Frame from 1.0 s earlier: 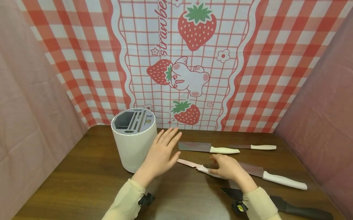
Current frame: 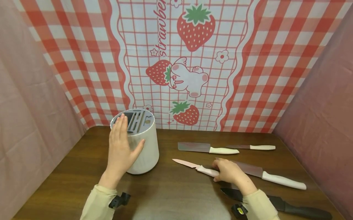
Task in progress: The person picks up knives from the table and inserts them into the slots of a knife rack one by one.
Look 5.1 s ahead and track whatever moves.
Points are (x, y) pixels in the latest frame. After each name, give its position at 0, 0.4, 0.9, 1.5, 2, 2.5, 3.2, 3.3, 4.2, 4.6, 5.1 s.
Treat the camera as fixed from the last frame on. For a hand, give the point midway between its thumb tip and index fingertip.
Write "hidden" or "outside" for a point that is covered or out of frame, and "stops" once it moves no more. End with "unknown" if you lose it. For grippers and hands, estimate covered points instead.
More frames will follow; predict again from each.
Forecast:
small white-handled knife with pink blade: (200, 167) (200, 167) (200, 167) (199, 164) (198, 161) (197, 158) (194, 154) (193, 153) (188, 148) (187, 146) (188, 145)
left hand: (138, 129) (133, 129) (129, 129) (126, 130) (127, 130) stops
right hand: (217, 174) (218, 175) (220, 176) (218, 170) (218, 163) (214, 159) (209, 152) (208, 150) (199, 142) (196, 139) (195, 137)

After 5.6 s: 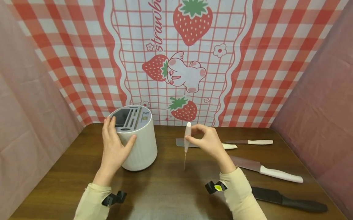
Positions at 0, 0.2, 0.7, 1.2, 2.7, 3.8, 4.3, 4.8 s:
small white-handled knife with pink blade: (186, 145) (186, 145) (186, 150) (183, 151) (179, 150) (167, 140) (162, 134) (158, 132)
left hand: (129, 126) (132, 126) (155, 129) (177, 132) (183, 137) (171, 129) (165, 125) (160, 122)
right hand: (190, 135) (189, 134) (189, 136) (185, 140) (184, 144) (199, 146) (206, 150) (217, 154)

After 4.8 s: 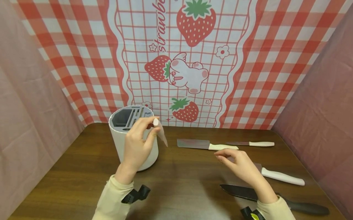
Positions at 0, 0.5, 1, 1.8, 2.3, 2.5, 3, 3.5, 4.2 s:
small white-handled knife with pink blade: (161, 133) (158, 132) (154, 130) (148, 124) (144, 120) (140, 118) (134, 116) (127, 113) (122, 112)
left hand: (163, 123) (160, 122) (154, 120) (141, 116) (135, 115) (130, 114) (120, 113) (114, 112) (113, 112)
right hand: (218, 155) (228, 162) (233, 167) (248, 172) (254, 175) (256, 177) (261, 179) (266, 183) (273, 189)

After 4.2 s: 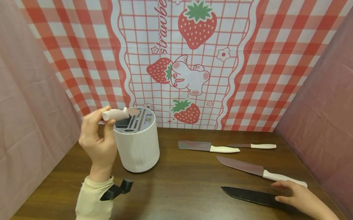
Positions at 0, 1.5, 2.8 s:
small white-handled knife with pink blade: (125, 113) (131, 112) (136, 112)
left hand: (115, 113) (127, 106) (136, 103)
right hand: (275, 191) (288, 199) (300, 209)

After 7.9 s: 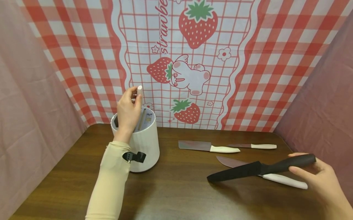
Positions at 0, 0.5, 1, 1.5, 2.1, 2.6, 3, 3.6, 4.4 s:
large black knife: (257, 169) (256, 165) (251, 159) (247, 155) (241, 152) (234, 148) (228, 144) (220, 141) (205, 138)
left hand: (143, 91) (142, 91) (142, 93) (141, 94) (143, 96) (148, 99) (151, 102) (160, 106) (175, 114)
right hand: (292, 161) (289, 155) (279, 145) (271, 141) (261, 135) (249, 130) (238, 126) (229, 123) (212, 118)

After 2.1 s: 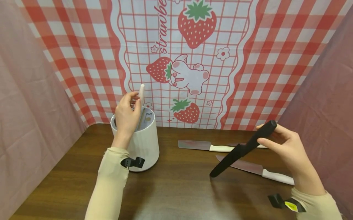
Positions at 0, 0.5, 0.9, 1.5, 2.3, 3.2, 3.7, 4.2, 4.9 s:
large black knife: (240, 150) (233, 147) (228, 143) (219, 140) (205, 137) (194, 137) (192, 138) stops
left hand: (143, 96) (147, 98) (151, 101) (159, 105) (175, 113) (199, 132) stops
right hand: (260, 134) (248, 129) (237, 125) (228, 122) (211, 117) (201, 118) (199, 119) (198, 121) (201, 124)

